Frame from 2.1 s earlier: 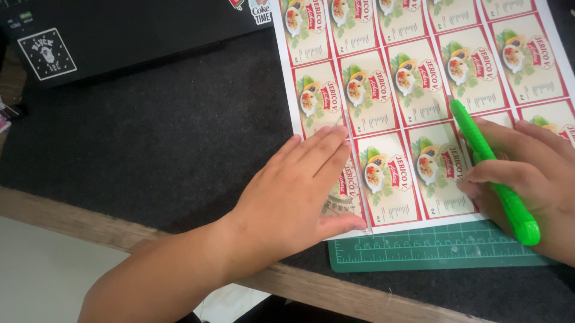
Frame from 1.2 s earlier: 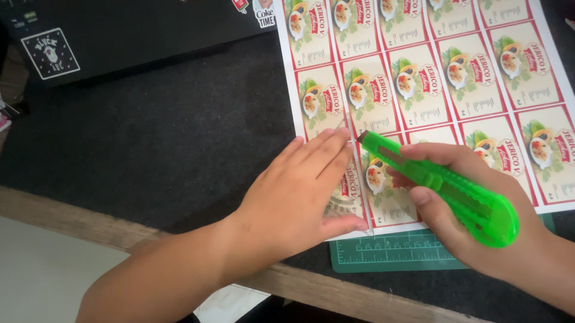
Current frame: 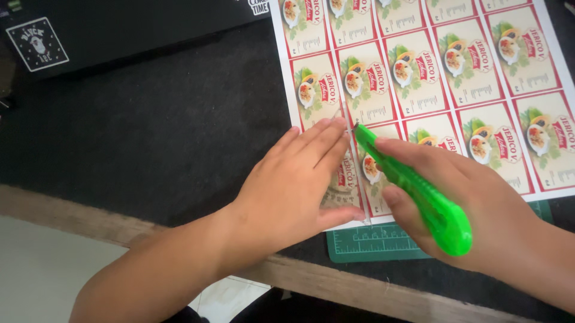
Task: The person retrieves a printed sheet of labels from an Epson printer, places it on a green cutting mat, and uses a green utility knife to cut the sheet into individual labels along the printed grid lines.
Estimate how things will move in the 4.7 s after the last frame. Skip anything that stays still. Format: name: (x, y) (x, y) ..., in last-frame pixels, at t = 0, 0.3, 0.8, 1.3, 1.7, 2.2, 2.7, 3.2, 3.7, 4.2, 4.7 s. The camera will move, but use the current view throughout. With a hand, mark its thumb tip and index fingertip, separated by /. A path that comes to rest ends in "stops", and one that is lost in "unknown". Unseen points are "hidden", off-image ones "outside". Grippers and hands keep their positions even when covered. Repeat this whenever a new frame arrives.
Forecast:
green utility knife: (415, 188) (408, 200) (429, 270) (433, 276) (480, 226) (483, 228) (485, 229) (485, 230) (485, 229) (483, 229) (477, 220)
right hand: (390, 198)/(386, 144) (386, 211)/(382, 158) (406, 277)/(398, 224) (423, 289)/(416, 239) (458, 230)/(462, 179) (459, 231)/(461, 180) (461, 232)/(461, 182) (460, 232)/(461, 182) (461, 229)/(462, 181) (461, 231)/(460, 181) (447, 227)/(449, 173)

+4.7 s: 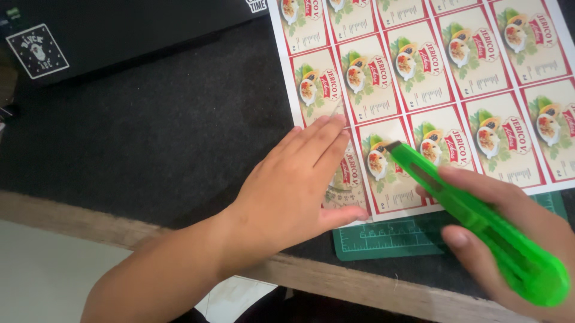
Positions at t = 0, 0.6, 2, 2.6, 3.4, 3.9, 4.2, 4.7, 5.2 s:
printed label sheet: (428, 88) (428, 88) (428, 88) (428, 88) (446, 77) (462, 77) (461, 79) (458, 85) (458, 85)
green utility knife: (479, 220) (436, 174) (429, 244) (432, 274) (471, 166) (493, 161) stops
right hand: (448, 227)/(449, 172) (414, 179)/(412, 139) (399, 247)/(395, 195) (416, 292)/(412, 243) (438, 196)/(452, 152) (458, 190)/(473, 143) stops

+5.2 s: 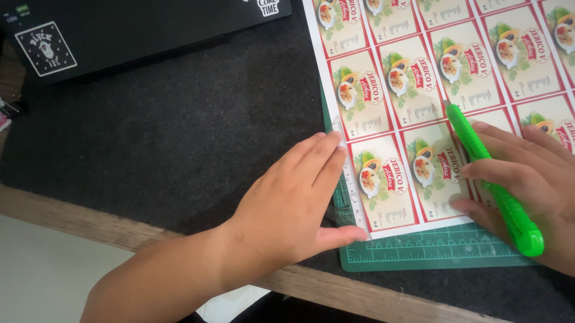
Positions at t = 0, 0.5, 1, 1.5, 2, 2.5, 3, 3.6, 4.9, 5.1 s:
green utility knife: (494, 179) (495, 180) (495, 181) (495, 181) (484, 166) (462, 186) (457, 193) (444, 202) (435, 202) (433, 203)
right hand: (459, 203)/(474, 160) (459, 206)/(474, 162) (459, 203)/(476, 162) (460, 206)/(476, 163) (490, 188)/(473, 151) (448, 196)/(437, 159) (439, 200)/(429, 159) (423, 210)/(413, 165) (412, 211)/(405, 165) (410, 212)/(402, 165)

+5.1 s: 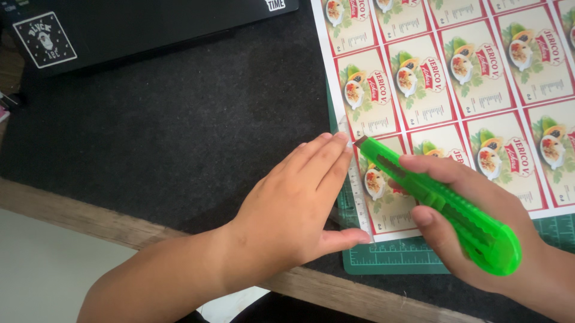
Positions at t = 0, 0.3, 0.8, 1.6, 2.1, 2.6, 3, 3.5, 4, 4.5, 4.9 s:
printed label sheet: (460, 100) (460, 100) (460, 100) (460, 100) (460, 100) (460, 100) (464, 57) (437, 6) (444, 10) (455, 20) (447, 27)
green utility knife: (440, 202) (436, 203) (426, 211) (436, 255) (451, 295) (463, 302) (533, 189) outside outside outside outside
clear plastic set square with protractor: (347, 193) (348, 194) (348, 194) (351, 190) (351, 190) (354, 187) (337, 177) (322, 153) (307, 160) (290, 114) (300, 81)
right hand: (416, 211)/(409, 162) (412, 212)/(408, 160) (400, 221)/(398, 167) (413, 266)/(406, 211) (426, 309)/(417, 254) (448, 309)/(442, 259) outside (547, 91)/outside (542, 129)/outside (548, 135)/outside (548, 141)/outside

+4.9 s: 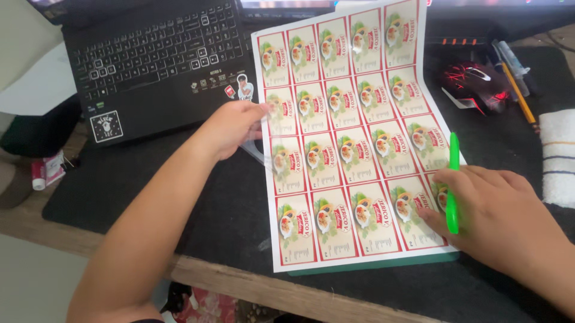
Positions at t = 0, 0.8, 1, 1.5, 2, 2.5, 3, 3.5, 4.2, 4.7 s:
printed label sheet: (349, 130) (311, 151) (308, 150) (311, 149) (315, 150) (312, 148) stops
green utility knife: (453, 183) (426, 225) (429, 223) (467, 192) (445, 201) (444, 205) (442, 206) (445, 204) (449, 198) (448, 198)
clear plastic set square with protractor: (264, 154) (237, 167) (272, 172) (378, 173) (388, 174) (388, 178) stops
left hand: (266, 105)/(274, 112) (232, 126)/(226, 128) (276, 128)/(279, 137) (381, 160)/(386, 122) (386, 203)/(388, 149) (386, 205)/(391, 149) (391, 202)/(391, 146) stops
right hand: (425, 211)/(441, 179) (410, 263)/(412, 228) (413, 260)/(417, 224) (433, 220)/(460, 185) (420, 230)/(443, 200) (426, 231)/(437, 201) (426, 245)/(430, 213) (419, 243)/(438, 210) (417, 236)/(440, 198) (418, 236)/(439, 198)

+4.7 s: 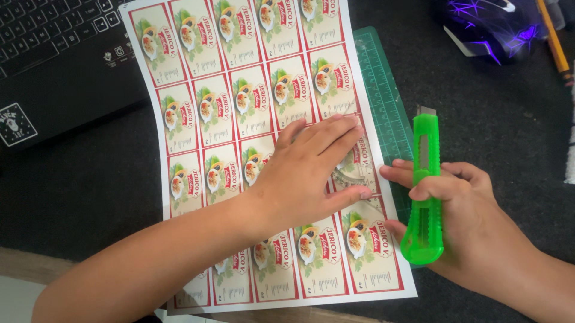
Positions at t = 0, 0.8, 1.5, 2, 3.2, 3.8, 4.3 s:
green utility knife: (425, 187) (487, 127) (431, 145) (412, 154) (469, 250) (432, 227) (437, 229)
clear plastic set square with protractor: (358, 168) (354, 167) (355, 167) (355, 168) (357, 165) (315, 174) (315, 172)
left hand: (364, 196)/(356, 131) (360, 195)/(352, 129) (360, 194)/(354, 128) (361, 193)/(354, 127) (365, 191)/(357, 131) (327, 198)/(322, 140) (323, 199)/(319, 138)
right hand: (394, 231)/(413, 191) (468, 129)/(472, 100) (416, 145)/(407, 112) (391, 154)/(401, 120) (433, 240)/(441, 199) (404, 239)/(404, 214) (409, 241)/(409, 214)

